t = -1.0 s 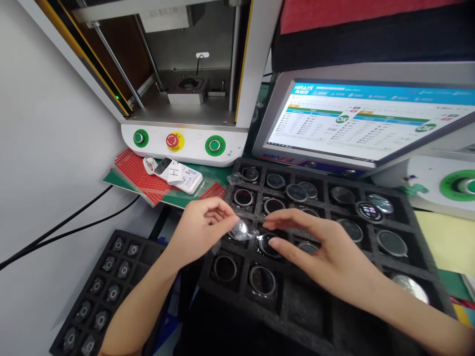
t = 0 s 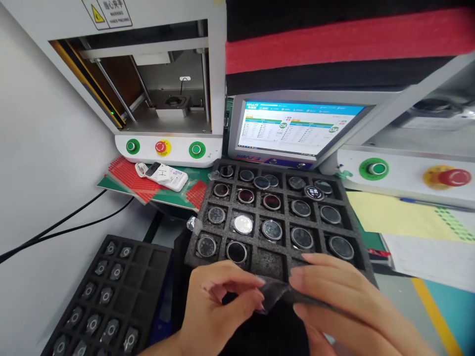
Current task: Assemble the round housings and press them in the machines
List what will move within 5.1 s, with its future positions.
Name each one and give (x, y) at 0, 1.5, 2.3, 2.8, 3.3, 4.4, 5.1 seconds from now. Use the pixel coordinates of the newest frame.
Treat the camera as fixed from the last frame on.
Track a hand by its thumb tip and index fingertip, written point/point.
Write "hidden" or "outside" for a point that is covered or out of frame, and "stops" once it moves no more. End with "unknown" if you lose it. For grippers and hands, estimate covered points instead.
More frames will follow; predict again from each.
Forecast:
clear protective film: (273, 293) (272, 298) (259, 283) (211, 197) stops
clear protective film: (214, 175) (214, 175) (214, 175) (214, 175) (214, 175) (237, 234) (273, 285)
left hand: (267, 296)/(273, 291) (262, 294)/(274, 292) (250, 279)/(260, 282) (203, 197)/(209, 199) (201, 201)/(207, 199) (222, 238)/(234, 238) (269, 294)/(284, 301)
right hand: (310, 311)/(288, 316) (294, 288)/(281, 296) (262, 274)/(263, 287) (216, 195)/(214, 201) (213, 200)/(213, 204) (259, 259)/(242, 250) (297, 316)/(284, 316)

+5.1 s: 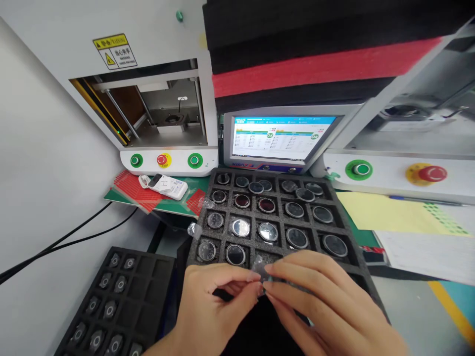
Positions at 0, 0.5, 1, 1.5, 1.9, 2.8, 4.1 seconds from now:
clear protective film: (262, 274) (256, 271) (257, 271) (257, 292) (257, 282) (261, 287) (209, 183)
left hand: (258, 282)/(270, 286) (255, 278)/(267, 291) (250, 276)/(260, 290) (240, 294)/(243, 309) (248, 285)/(251, 301) (254, 286)/(247, 295) (178, 226)/(179, 237)
right hand: (279, 295)/(268, 295) (269, 284)/(256, 285) (273, 274)/(261, 284) (272, 266)/(270, 284) (265, 272)/(263, 275) (274, 279)/(280, 299) (218, 189)/(209, 190)

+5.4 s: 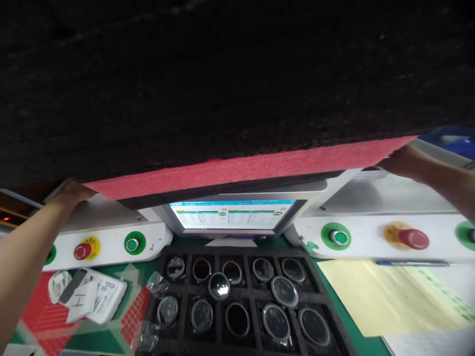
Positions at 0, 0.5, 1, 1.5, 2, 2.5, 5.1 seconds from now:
round black watch housing: (284, 291) (284, 291) (284, 291) (284, 291) (276, 285) (281, 288) hidden
round black watch housing: (219, 286) (219, 286) (219, 286) (219, 286) (219, 286) (208, 289) hidden
round black watch housing: hidden hidden (84, 272) outside (219, 354) stops
round black watch housing: hidden hidden (449, 195) outside stops

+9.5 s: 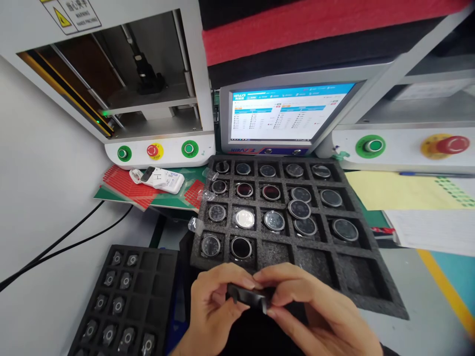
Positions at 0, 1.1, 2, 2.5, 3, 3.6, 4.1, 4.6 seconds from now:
round black watch housing: (249, 295) (266, 287) (158, 250) (167, 245) (205, 253) (208, 259) (218, 262) (275, 250)
clear protective film: (195, 225) (195, 225) (195, 225) (187, 227) (198, 257) (202, 259) (219, 262) hidden
left hand: (249, 298)/(255, 287) (267, 293)/(273, 283) (159, 249)/(160, 247) (162, 241)/(172, 240) (187, 250)/(206, 258) (203, 256)/(211, 260) (212, 260)/(214, 262) (281, 254)/(290, 256)
right hand: (266, 300)/(270, 311) (291, 289)/(288, 282) (233, 258)/(226, 265) (199, 229)/(201, 217) (203, 257)/(213, 235) (206, 257)/(216, 237) (266, 246)/(275, 236) (378, 281)/(415, 282)

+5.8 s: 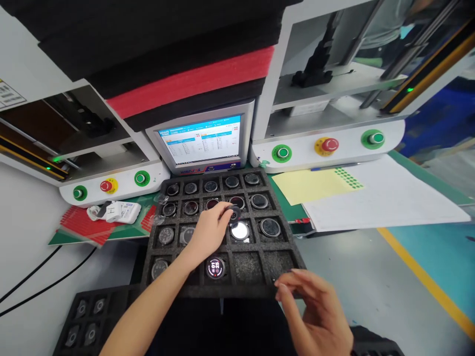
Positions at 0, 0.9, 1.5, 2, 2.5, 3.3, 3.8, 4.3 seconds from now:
round black watch housing: (233, 212) (210, 296) (209, 300) (215, 318) (145, 266) (132, 286) (145, 292) (136, 303)
clear protective film: (158, 220) (158, 220) (158, 220) (158, 220) (158, 220) (152, 221) (140, 292) (137, 300)
left hand: (231, 211)/(237, 210) (212, 299)/(219, 291) (211, 305)/(217, 295) (215, 321)/(220, 308) (147, 267)/(152, 263) (121, 281)/(136, 278) (116, 287)/(149, 290) (114, 299)/(149, 300)
right hand: (282, 283)/(291, 271) (225, 295)/(231, 292) (222, 297)/(227, 287) (230, 314)/(234, 317) unknown

